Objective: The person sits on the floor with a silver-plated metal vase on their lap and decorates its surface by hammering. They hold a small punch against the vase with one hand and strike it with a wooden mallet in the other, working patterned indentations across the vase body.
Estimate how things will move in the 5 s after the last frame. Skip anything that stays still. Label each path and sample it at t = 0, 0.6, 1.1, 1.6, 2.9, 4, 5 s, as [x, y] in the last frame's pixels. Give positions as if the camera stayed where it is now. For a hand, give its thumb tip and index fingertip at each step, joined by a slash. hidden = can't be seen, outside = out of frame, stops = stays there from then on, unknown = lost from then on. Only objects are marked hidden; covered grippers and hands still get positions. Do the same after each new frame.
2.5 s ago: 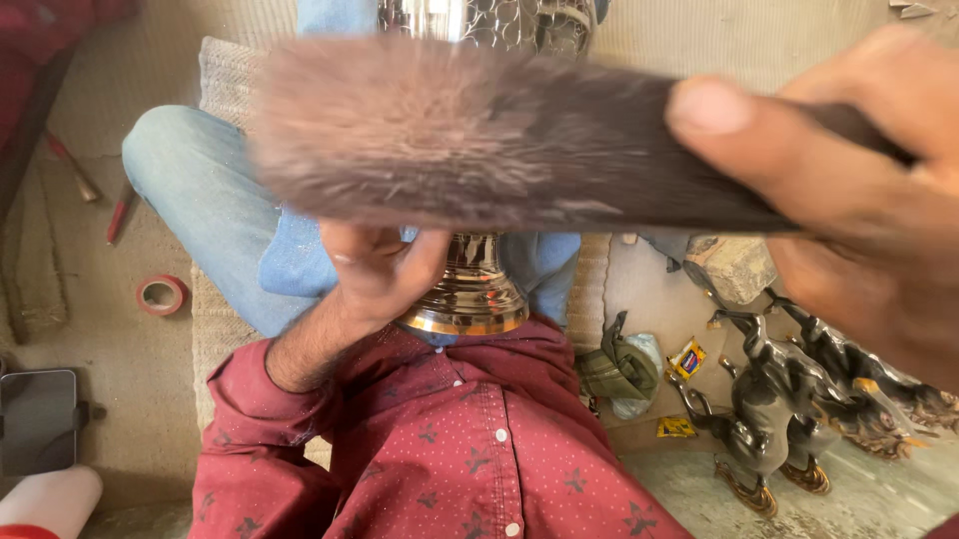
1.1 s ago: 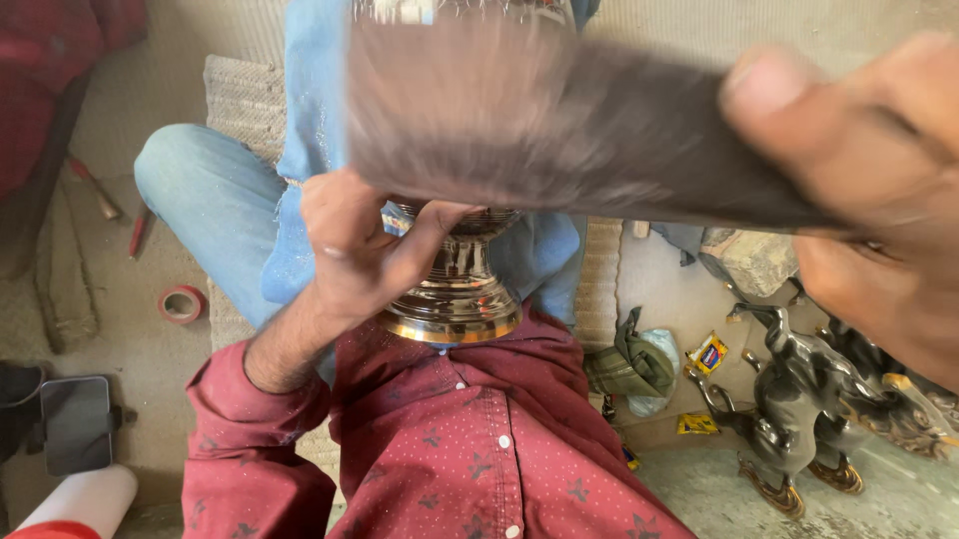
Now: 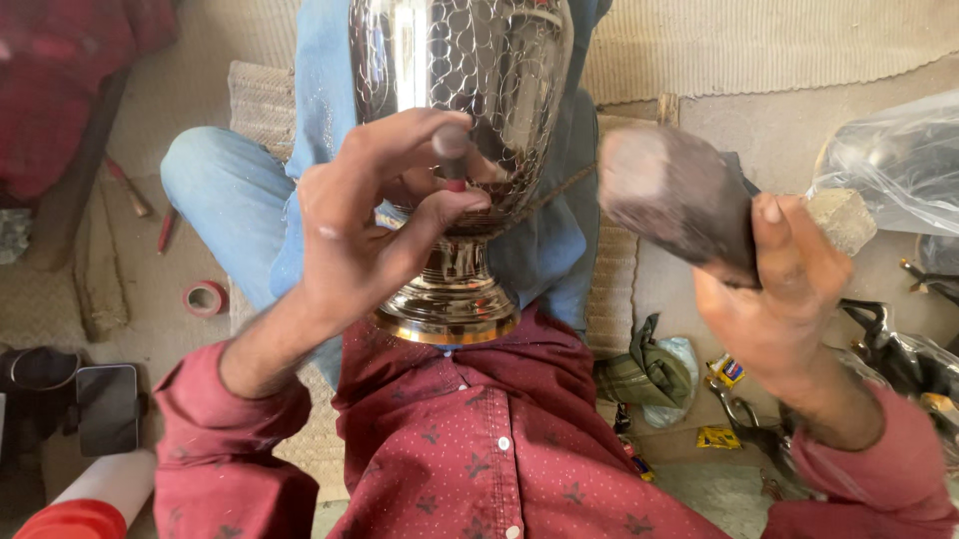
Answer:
dark wooden mallet: [686, 202] [518, 242] [397, 238] [500, 195] [606, 300] [580, 263] [698, 276]
small metal punch with red grip: [453, 162] hidden hidden hidden [476, 255] [480, 240] [484, 191]
left hand: [466, 182]/[452, 120] [407, 253]/[378, 217] [377, 263]/[274, 221] [371, 231]/[360, 209] [447, 258]/[517, 257] [462, 231]/[515, 231] [462, 205]/[495, 166]
right hand: [719, 239]/[774, 211] [684, 250]/[578, 216] [643, 239]/[510, 192] [647, 253]/[568, 175] [562, 273]/[598, 263] [554, 264]/[587, 248] [626, 267]/[710, 243]

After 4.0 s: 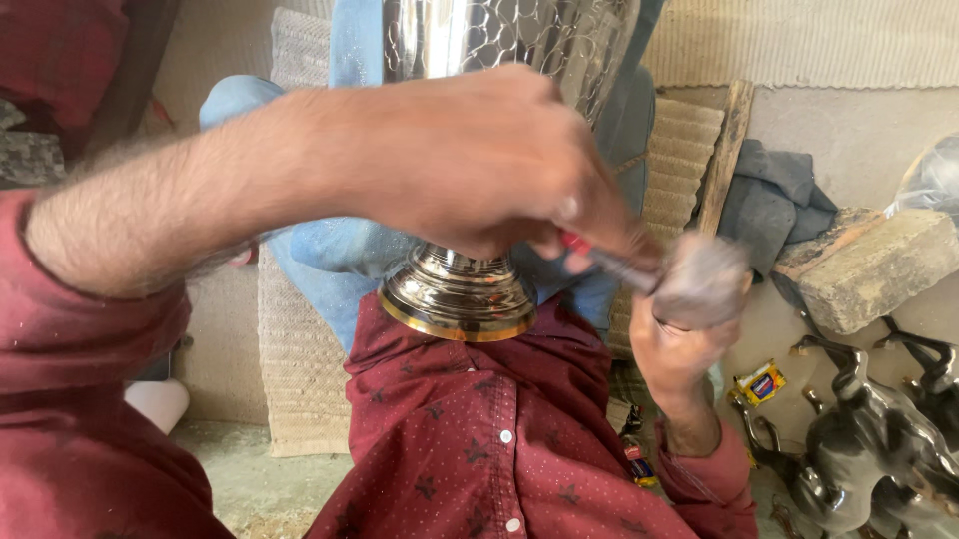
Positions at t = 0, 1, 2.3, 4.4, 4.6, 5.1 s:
dark wooden mallet: [700, 284] [905, 341] [735, 282] [774, 167] [865, 147] [902, 207]
small metal punch with red grip: [602, 258] [634, 195] [664, 232] [594, 166] [652, 110] [716, 170]
left hand: [577, 241]/[657, 252] [591, 209]/[670, 163] [612, 264]/[727, 249] [597, 181]/[640, 113] [619, 154]/[690, 46] [668, 188]/[789, 133]
right hand: [660, 280]/[715, 268] [772, 303]/[955, 303] [653, 291]/[728, 285] [903, 262]/outside [847, 252]/outside [831, 273]/[890, 243]

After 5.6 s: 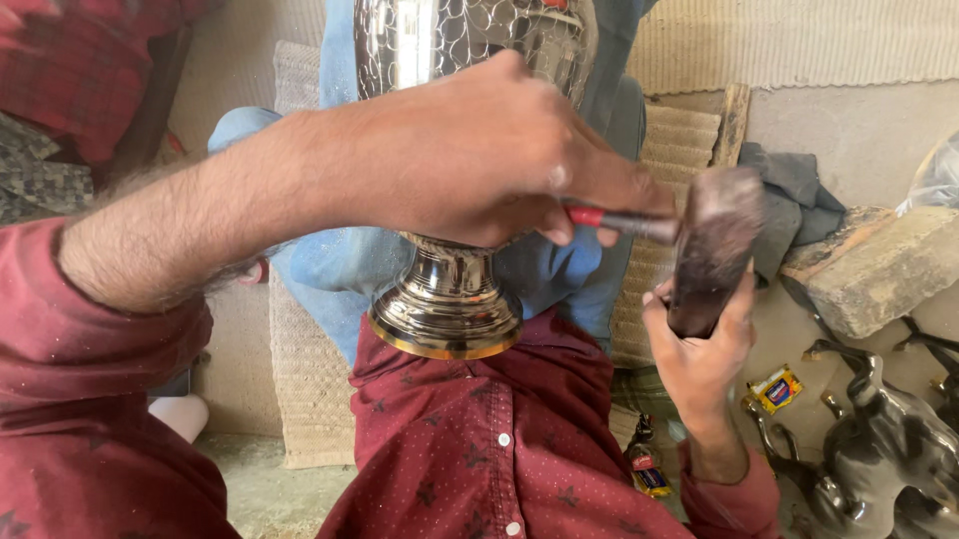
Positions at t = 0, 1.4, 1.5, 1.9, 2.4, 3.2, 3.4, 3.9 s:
dark wooden mallet: [715, 252] [753, 229] [725, 223] [875, 115] [783, 162] [784, 271] [844, 338] [881, 201]
small metal punch with red grip: [607, 220] [593, 212] [581, 207] [543, 110] [605, 144] [631, 193] [627, 202] [636, 131]
left hand: [558, 250]/[677, 210] [492, 221]/[629, 166] [540, 209]/[630, 164] [524, 152]/[546, 76] [560, 173]/[648, 103] [581, 210]/[699, 201] [583, 216]/[695, 228] [566, 154]/[687, 87]
right hand: [655, 303]/[733, 254] [732, 269]/[834, 234] [735, 259]/[792, 221] [787, 212]/[902, 153] [748, 226]/[863, 151] [673, 279]/[752, 253] [696, 277]/[814, 278] [717, 234]/[833, 186]

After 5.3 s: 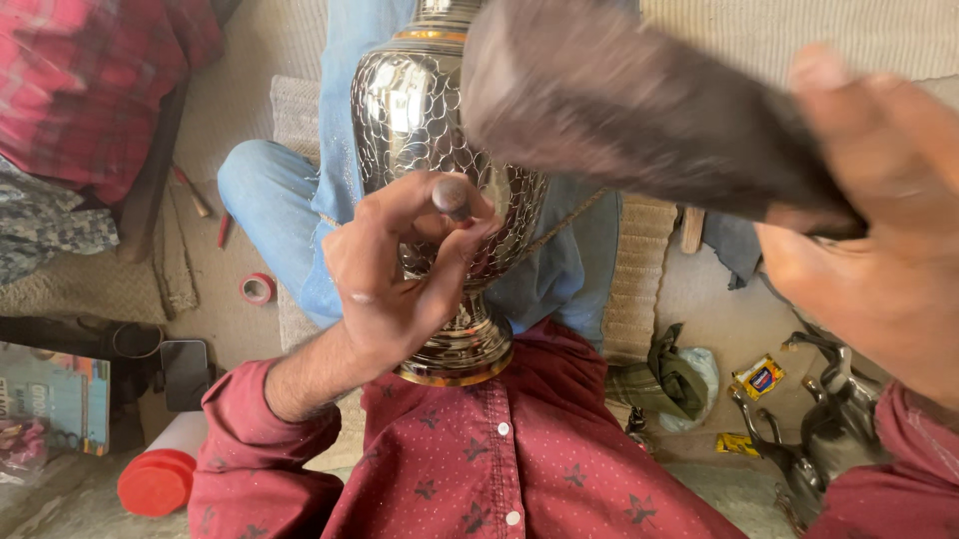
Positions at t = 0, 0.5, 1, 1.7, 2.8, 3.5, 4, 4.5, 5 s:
dark wooden mallet: [652, 120] [651, 176] [732, 289] [777, 238] [690, 175] [777, 165] [610, 155] [603, 162] [750, 213]
small metal punch with red grip: [454, 207] [502, 211] [672, 459] [553, 190] [541, 182] [481, 197] [429, 183] [460, 210] [553, 219]
left hand: [476, 216]/[441, 176] [491, 224]/[514, 179] [599, 419]/[639, 430] [515, 218]/[594, 147] [502, 204]/[568, 127] [477, 216]/[481, 162] [460, 215]/[409, 147] [468, 212]/[451, 172] [519, 234]/[585, 191]
right hand: [776, 182]/[782, 70] [739, 229]/[726, 127] [545, 299]/[652, 215] [625, 312]/[662, 298] [707, 259]/[765, 186] [727, 233]/[751, 177] [740, 235]/[731, 134] [744, 243]/[734, 143] [681, 279]/[734, 203]

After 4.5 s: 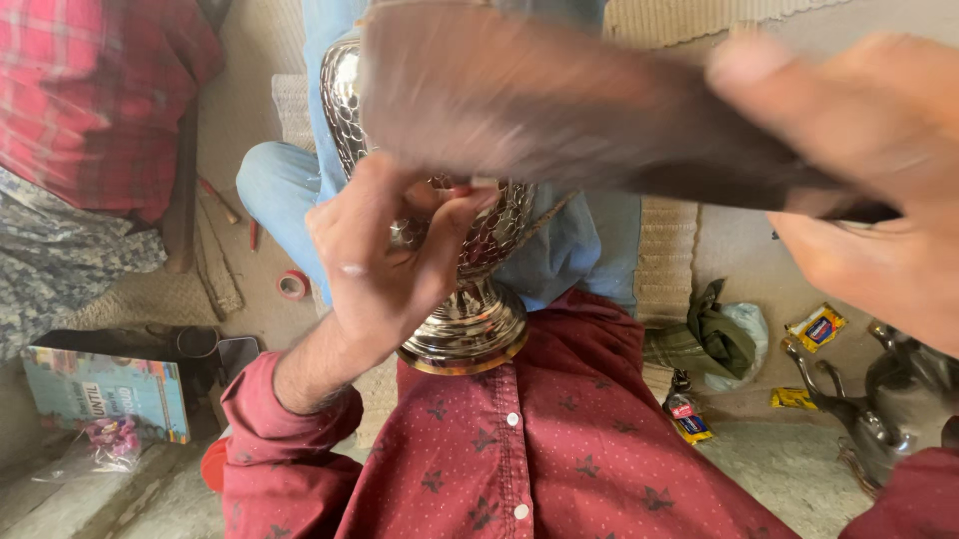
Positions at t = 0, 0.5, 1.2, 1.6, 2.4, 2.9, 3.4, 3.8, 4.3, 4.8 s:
dark wooden mallet: [607, 117] [787, 150] [695, 249] [657, 297] [810, 165] [666, 120] [580, 136] [886, 63] [845, 176] [811, 290]
small metal punch with red grip: [458, 189] [553, 187] [574, 249] [563, 274] [543, 183] [400, 167] [460, 159] [513, 152] [587, 208] [587, 240]
left hand: [470, 189]/[442, 151] [522, 207]/[581, 154] [532, 260]/[635, 235] [525, 278]/[625, 288] [490, 206]/[548, 149] [448, 189]/[373, 129] [460, 204]/[407, 181] [514, 181]/[507, 105] [541, 233]/[649, 175] [528, 262]/[655, 235]
right hand: [777, 186]/[751, 75] [713, 232]/[766, 142] [637, 295]/[710, 257] [641, 310]/[741, 321] [730, 247]/[783, 187] [781, 196]/[778, 97] [844, 194]/[748, 82] [785, 186]/[765, 66] [766, 256]/[879, 194] [730, 271]/[794, 269]

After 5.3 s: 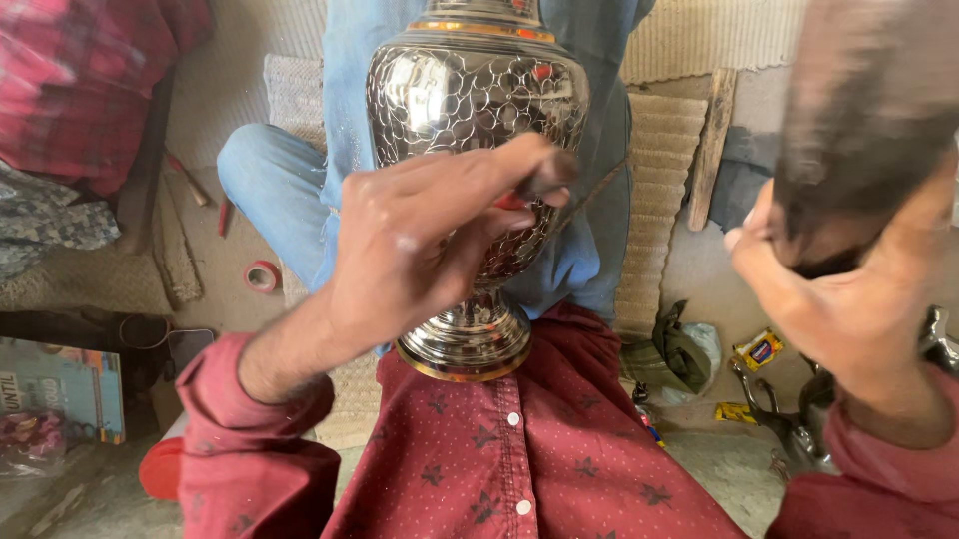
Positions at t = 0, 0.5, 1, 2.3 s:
dark wooden mallet: [862, 135] [658, 142] [832, 299] [563, 108]
small metal punch with red grip: [530, 186] [474, 185] [608, 235] [417, 200]
left hand: [511, 203]/[554, 152] [498, 188]/[478, 120] [562, 258]/[671, 230] [467, 210]/[392, 195]
right hand: [751, 241]/[796, 169] [788, 224]/[771, 95] [698, 285]/[799, 252] [755, 170]/[705, 42]

